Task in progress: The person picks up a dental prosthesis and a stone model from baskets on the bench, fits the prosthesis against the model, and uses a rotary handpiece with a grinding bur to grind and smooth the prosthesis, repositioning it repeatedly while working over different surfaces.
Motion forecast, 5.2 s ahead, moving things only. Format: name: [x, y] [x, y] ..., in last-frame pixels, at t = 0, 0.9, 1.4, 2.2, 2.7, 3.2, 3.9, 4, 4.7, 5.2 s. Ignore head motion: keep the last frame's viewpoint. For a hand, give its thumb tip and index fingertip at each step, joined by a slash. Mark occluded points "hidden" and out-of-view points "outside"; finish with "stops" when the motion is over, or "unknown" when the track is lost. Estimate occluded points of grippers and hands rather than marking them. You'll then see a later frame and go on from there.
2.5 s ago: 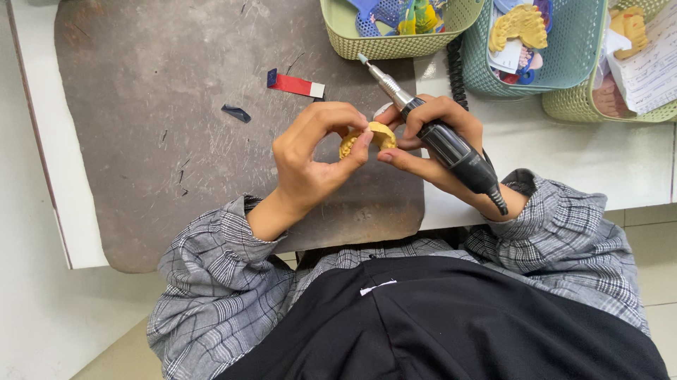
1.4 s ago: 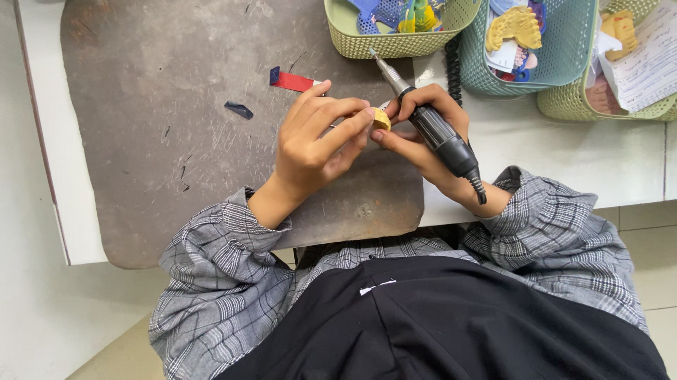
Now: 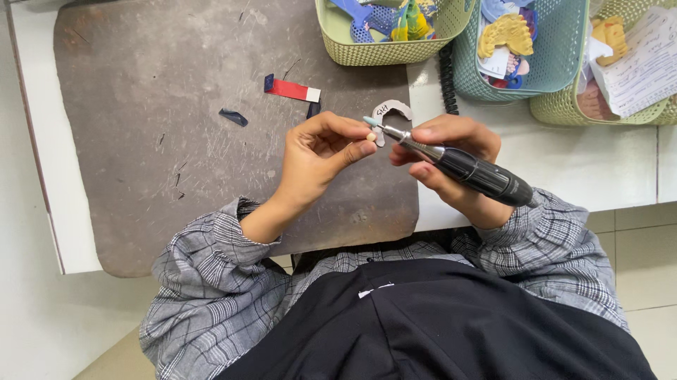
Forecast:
black rotary handpiece: [463, 167] [470, 163] [525, 156] [495, 165] [496, 165] [500, 157] stops
small tooth-shaped dental prosthesis: [371, 136] [384, 149] [377, 147] stops
left hand: [365, 148]/[360, 135] [373, 156]/[375, 144] [366, 147]/[371, 141] [370, 147]/[369, 139] [370, 147]/[368, 140] stops
right hand: [412, 165]/[419, 133] [421, 163]/[425, 132] [472, 157]/[471, 143] [412, 158]/[420, 149] [410, 159]/[420, 149] [418, 153]/[425, 144] [413, 156]/[423, 149] [415, 155]/[424, 145] [417, 152]/[424, 143] [416, 156]/[424, 149]

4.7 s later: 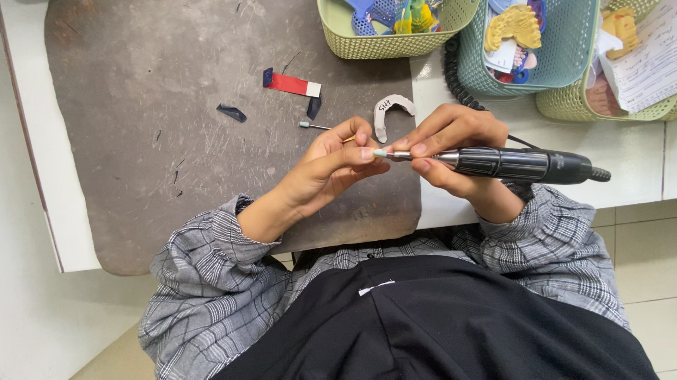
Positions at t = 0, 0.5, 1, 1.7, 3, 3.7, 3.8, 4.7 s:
black rotary handpiece: [497, 163] [498, 164] [491, 179] [519, 206] [502, 204] [499, 206] [498, 202] [501, 206]
small tooth-shaped dental prosthesis: [373, 152] [374, 153] [375, 142] [408, 160] [399, 156] stops
left hand: [368, 151]/[361, 144] [370, 154]/[361, 145] [367, 147]/[347, 140] [400, 163]/[376, 159] [394, 160]/[371, 158] stops
right hand: [414, 158]/[421, 149] [413, 162]/[422, 155] [415, 155]/[425, 144] [463, 182]/[474, 168] [431, 181]/[440, 171] [432, 183]/[442, 173] [432, 174]/[445, 165] [433, 182]/[443, 172]

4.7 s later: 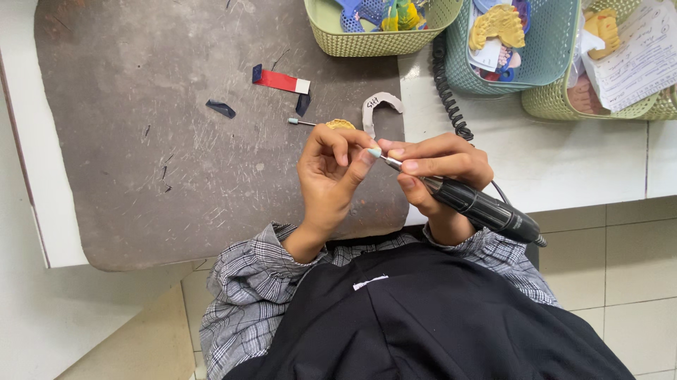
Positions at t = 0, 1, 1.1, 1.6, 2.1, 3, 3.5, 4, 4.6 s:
right hand: [402, 178]/[411, 168] [394, 174]/[406, 167] [394, 175]/[406, 167] [416, 171]/[430, 157] [399, 169]/[410, 160] [395, 171]/[409, 161] [395, 171]/[410, 161] [433, 173]/[441, 154] [405, 175]/[417, 165]

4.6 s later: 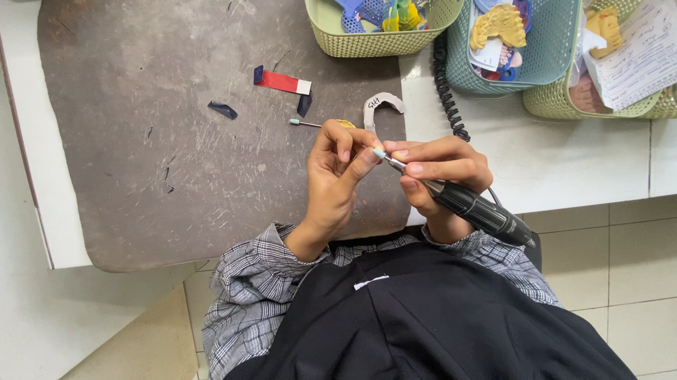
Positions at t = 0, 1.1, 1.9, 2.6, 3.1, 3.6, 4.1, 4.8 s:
black rotary handpiece: [465, 204] [472, 188] [470, 192] [468, 191] [462, 203] stops
left hand: [374, 154]/[348, 154] [384, 165]/[365, 167] [382, 165]/[369, 153] [378, 160]/[371, 149] [369, 158]/[341, 147] [368, 157]/[340, 151] [371, 156]/[342, 150] [367, 151]/[345, 142]
right hand: [404, 177]/[417, 167] [430, 172]/[437, 155] [425, 176]/[434, 158] [425, 173]/[435, 154] [409, 182]/[421, 170] [407, 179]/[417, 168] [410, 174]/[424, 161] [404, 172]/[413, 162]

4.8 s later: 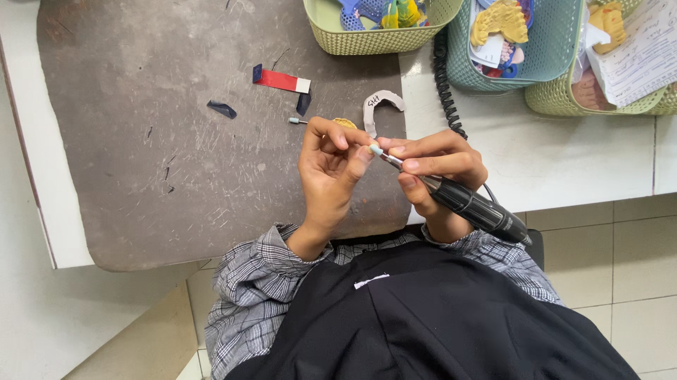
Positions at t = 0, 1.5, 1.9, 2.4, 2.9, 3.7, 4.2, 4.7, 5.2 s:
black rotary handpiece: [460, 199] [461, 158] [459, 158] [446, 182] [440, 181] [444, 187] [437, 192] [440, 196] [457, 180]
yellow dental stone model: [342, 126] [343, 137] [352, 141] [372, 148] [374, 147] [374, 159] stops
small tooth-shaped dental prosthesis: [373, 146] [394, 131] [392, 132] [386, 138] [383, 138] hidden hidden hidden [382, 162]
left hand: [366, 150]/[343, 141] [346, 156]/[336, 120] [350, 138]/[349, 127] [376, 147]/[370, 125] [373, 152]/[369, 120] [376, 158]/[364, 137] [372, 158]/[359, 140] stops
right hand: [402, 171]/[411, 161] [406, 129]/[424, 126] [402, 132]/[421, 131] [392, 141]/[416, 145] [388, 137]/[409, 140] [392, 163]/[415, 151] [382, 200]/[409, 159] [385, 201]/[415, 160] [399, 169]/[428, 149]

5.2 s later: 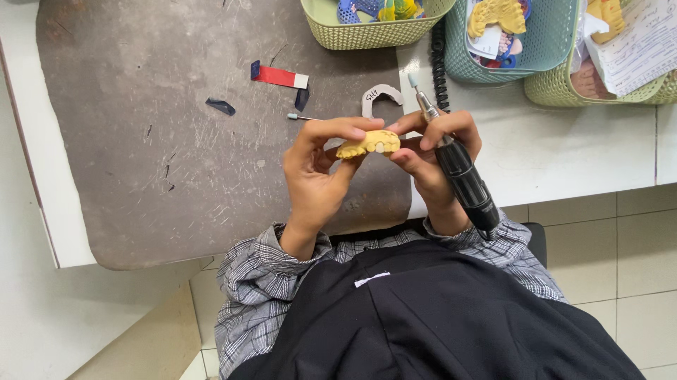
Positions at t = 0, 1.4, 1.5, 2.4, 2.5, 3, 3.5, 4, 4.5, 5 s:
black rotary handpiece: [456, 165] [454, 184] [454, 185] [451, 171] [450, 172] [449, 171] [450, 169] [448, 175] [454, 182] [448, 184]
yellow dental stone model: [370, 144] [376, 158] [377, 160] [381, 138] [381, 137] [379, 138] [377, 140] [379, 141] [382, 149] [376, 155]
small tooth-shaped dental prosthesis: [380, 148] [381, 168] [380, 170] hidden hidden hidden hidden hidden [382, 154] [374, 163]
left hand: [369, 147]/[357, 129] [387, 173]/[375, 143] [388, 173]/[377, 144] [376, 142]/[372, 130] [379, 146]/[374, 133] [377, 144]/[370, 131] [377, 141]/[369, 127] [378, 143]/[369, 132] [383, 163]/[377, 130] [375, 166]/[373, 138]
right hand: [397, 154]/[426, 134] [398, 168]/[433, 160] [399, 172]/[436, 161] [390, 148]/[428, 138] [390, 147]/[427, 140] [388, 147]/[424, 142] [391, 144]/[426, 137] [389, 152]/[425, 147] [400, 162]/[434, 156] [393, 167]/[428, 160]

